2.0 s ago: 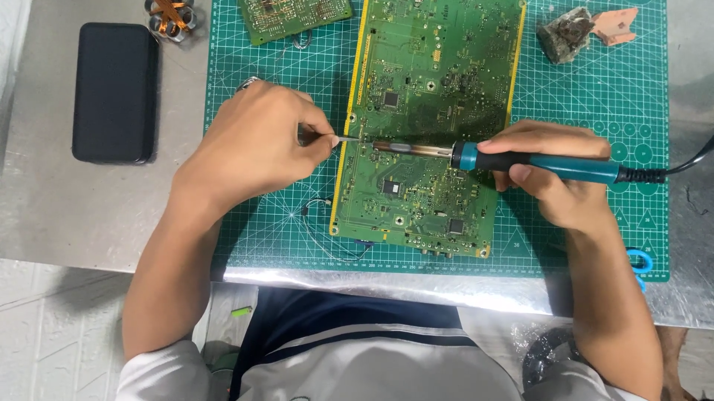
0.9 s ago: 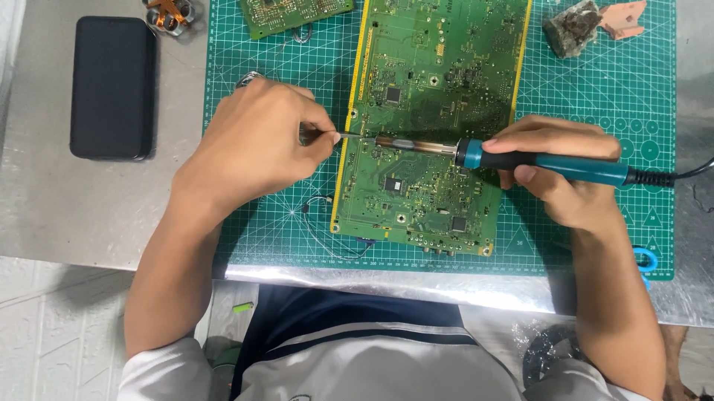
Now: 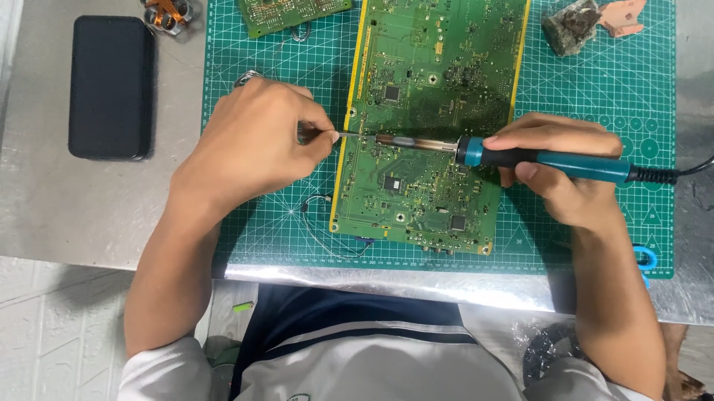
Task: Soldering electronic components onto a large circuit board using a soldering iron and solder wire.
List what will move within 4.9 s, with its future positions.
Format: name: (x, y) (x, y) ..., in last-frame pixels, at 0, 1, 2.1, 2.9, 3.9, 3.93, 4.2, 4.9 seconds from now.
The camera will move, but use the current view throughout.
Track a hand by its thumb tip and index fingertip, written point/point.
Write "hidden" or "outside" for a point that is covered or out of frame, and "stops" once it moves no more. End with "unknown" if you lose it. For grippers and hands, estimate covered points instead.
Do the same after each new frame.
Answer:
teal soldering iron: (507, 157) (509, 158) (534, 152) stops
metal tweezers: (331, 133) (330, 133) (333, 91) (336, 86) (339, 71) (341, 69) (341, 76) (339, 71)
left hand: (326, 133)/(329, 148) (327, 135)/(328, 147) (339, 93)/(342, 100) (338, 88)/(345, 94) (343, 72)/(344, 79) (345, 70)/(346, 75) (346, 76)/(347, 77) (343, 71)/(344, 69)
right hand: (514, 155)/(488, 146) (517, 157)/(491, 148) (547, 152)/(517, 138) stops

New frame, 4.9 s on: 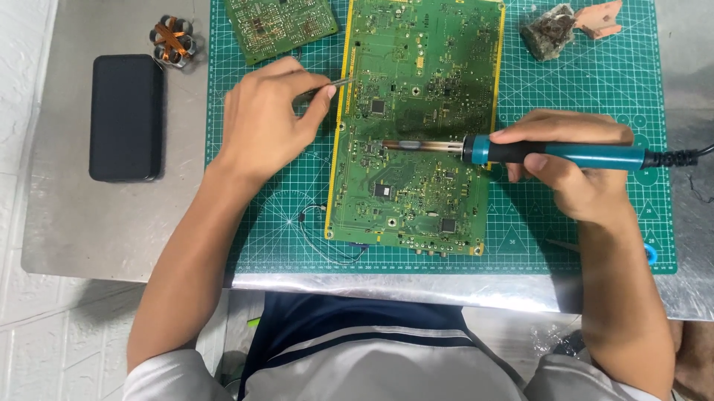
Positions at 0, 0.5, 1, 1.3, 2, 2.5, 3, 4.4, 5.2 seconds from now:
teal soldering iron: (511, 153) (493, 154) (482, 156) (509, 150) outside (707, 37) (704, 30) stops
metal tweezers: (322, 88) (307, 140) (302, 137) (300, 131) (304, 85) (312, 93) (317, 95) (506, 159) (464, 208)
large green circuit board with yellow edges: (416, 117) (416, 117) (416, 117) (416, 117) (416, 117) (416, 117) (416, 117) (416, 117) (392, 126)
left hand: (326, 88)/(329, 86) (314, 143)/(317, 147) (306, 140)/(307, 143) (307, 133)/(306, 135) (307, 88)/(303, 82) (315, 96)/(313, 87) (325, 106)/(322, 91) (333, 111)/(334, 78) (330, 110)/(318, 100)
right hand: (523, 150)/(494, 138) (503, 154)/(476, 143) (490, 155)/(463, 146) (522, 148)/(498, 136) outside outside/(705, 51) outside/(707, 75) (509, 186)/(493, 178) (475, 236)/(458, 221)

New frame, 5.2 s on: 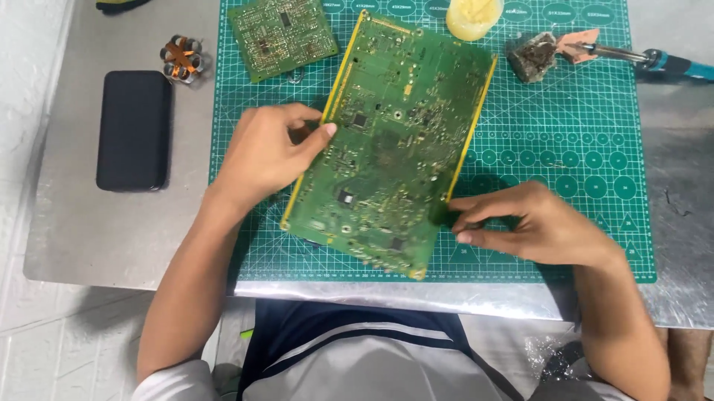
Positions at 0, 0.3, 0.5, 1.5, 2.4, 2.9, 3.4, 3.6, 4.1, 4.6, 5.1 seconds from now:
metal tweezers: (457, 221) (442, 277) (455, 291) (563, 151) (529, 190) (504, 179) (569, 146) (612, 160) (577, 162) (580, 152) (593, 150)
large green circuit board with yellow edges: (390, 143) (378, 163) (378, 167) (381, 187) (345, 187) (339, 187) (351, 180) (365, 175) (373, 171) stops
left hand: (333, 128)/(322, 118) (314, 130)/(315, 119) (318, 121)/(322, 118) (257, 192)/(251, 169) (229, 233)/(201, 190) (218, 226)/(196, 189) (227, 212)/(211, 182) (241, 206)/(227, 176) (250, 203)/(239, 172) stops
right hand: (468, 247)/(452, 233) (444, 282)/(433, 284) (461, 289)/(449, 292) (553, 171)/(565, 199) (526, 209)/(527, 180) (528, 192)/(517, 178) (568, 153)/(566, 142) (614, 175)/(613, 163) (582, 173)/(584, 163) (585, 164)/(590, 155) (590, 156)/(595, 148)

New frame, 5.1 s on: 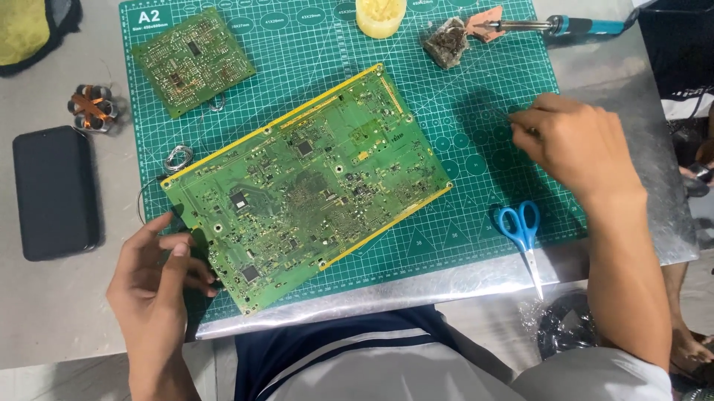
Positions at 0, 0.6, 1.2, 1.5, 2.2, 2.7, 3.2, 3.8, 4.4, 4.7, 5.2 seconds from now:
metal tweezers: (515, 123) (504, 135) (470, 153) (483, 145) (475, 186) hidden hidden hidden (452, 211) stops
bundle of metal cylinders with orange tape: (93, 108) (93, 108) (93, 108) (93, 108) (93, 108) (75, 99) (197, 123) (188, 109) (97, 113) (83, 106) (83, 106)
left hand: (182, 247)/(169, 217) (190, 255)/(171, 220) (208, 263)/(189, 226) (145, 272)/(145, 240) (94, 161)/(115, 127) (79, 108)/(45, 75) (171, 124)/(134, 89) (155, 149)/(125, 109) (100, 111)/(108, 105) (187, 124)/(177, 127) (115, 95)/(123, 101)
right hand: (514, 129)/(517, 120) (503, 144)/(506, 137) (480, 171)/(474, 157) (490, 153)/(492, 146) (481, 190)/(477, 169) (443, 195)/(427, 166) (310, 228)/(285, 155) (278, 173)/(259, 117) (323, 154)/(310, 117) (324, 158)/(313, 123) (329, 151)/(318, 117)

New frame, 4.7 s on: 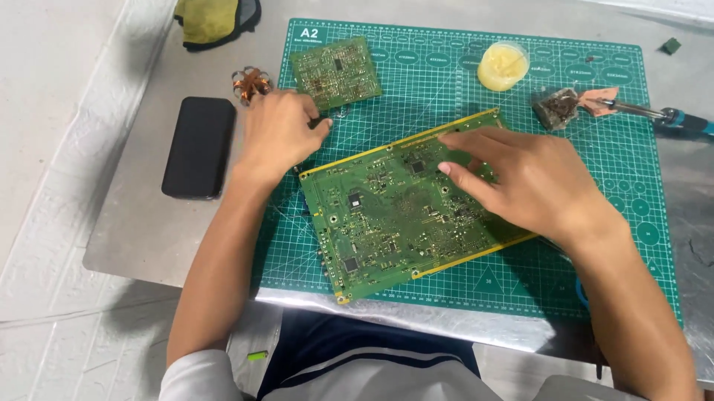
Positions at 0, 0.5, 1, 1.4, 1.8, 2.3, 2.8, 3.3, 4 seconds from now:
large green circuit board with yellow edges: (421, 205) (421, 205) (421, 205) (421, 205) (421, 205) (421, 205) (421, 205) (407, 168) (406, 168)
short thin piece of wire: hidden hidden (393, 178) (400, 178) (461, 137) (555, 134) (488, 206) (434, 265) (458, 250)
left hand: (326, 120)/(315, 120) (303, 84)/(304, 90) (389, 179)/(383, 182) (394, 178)/(394, 179) (365, 142)/(361, 148) (356, 192)/(361, 176) (359, 135)/(360, 132) (361, 195)/(366, 190) (443, 256)/(438, 267)
right hand: (451, 172)/(445, 143) (453, 168)/(449, 139) (398, 175)/(405, 164) (397, 175)/(410, 173) (459, 136)/(465, 141) (564, 129)/(567, 129) (510, 308)/(500, 303) (447, 276)/(439, 272) (468, 257)/(476, 253)

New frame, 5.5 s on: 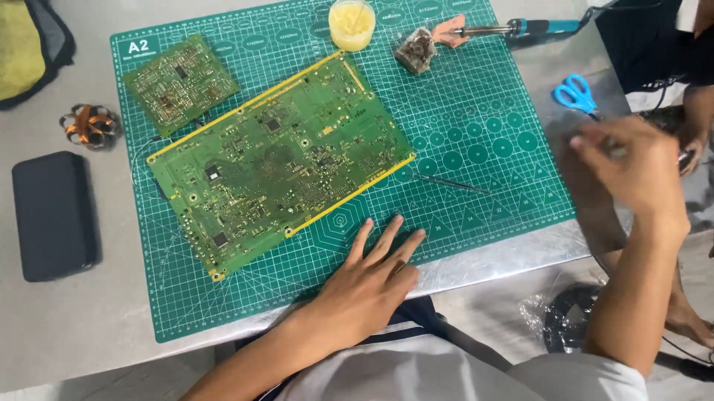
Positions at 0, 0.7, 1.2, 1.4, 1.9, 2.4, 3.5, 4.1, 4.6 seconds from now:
large green circuit board with yellow edges: (281, 162) (281, 162) (281, 162) (281, 162) (281, 162) (294, 161) (329, 50) (445, 41) (461, 69)
small green circuit board: (181, 86) (181, 86) (181, 86) (181, 86) (181, 86) (181, 86) hidden (186, 85) (167, 77)
short thin piece of wire: hidden hidden (391, 255) (373, 252) (389, 241) hidden (364, 216) stops
left hand: (401, 286)/(399, 291) (396, 291)/(396, 289) (389, 260)/(380, 270) (373, 254)/(372, 265) (281, 300)/(289, 298) (129, 197)/(131, 176) (3, 92)/(19, 101) (208, 125)/(143, 47) unknown
right hand: (579, 141)/(583, 128) (536, 167)/(555, 171) (401, 277)/(400, 244) (381, 266)/(379, 248) (409, 242)/(404, 238) (402, 232)/(392, 197) (452, 32)/outside (553, 83)/(542, 53) (574, 110)/(564, 78)

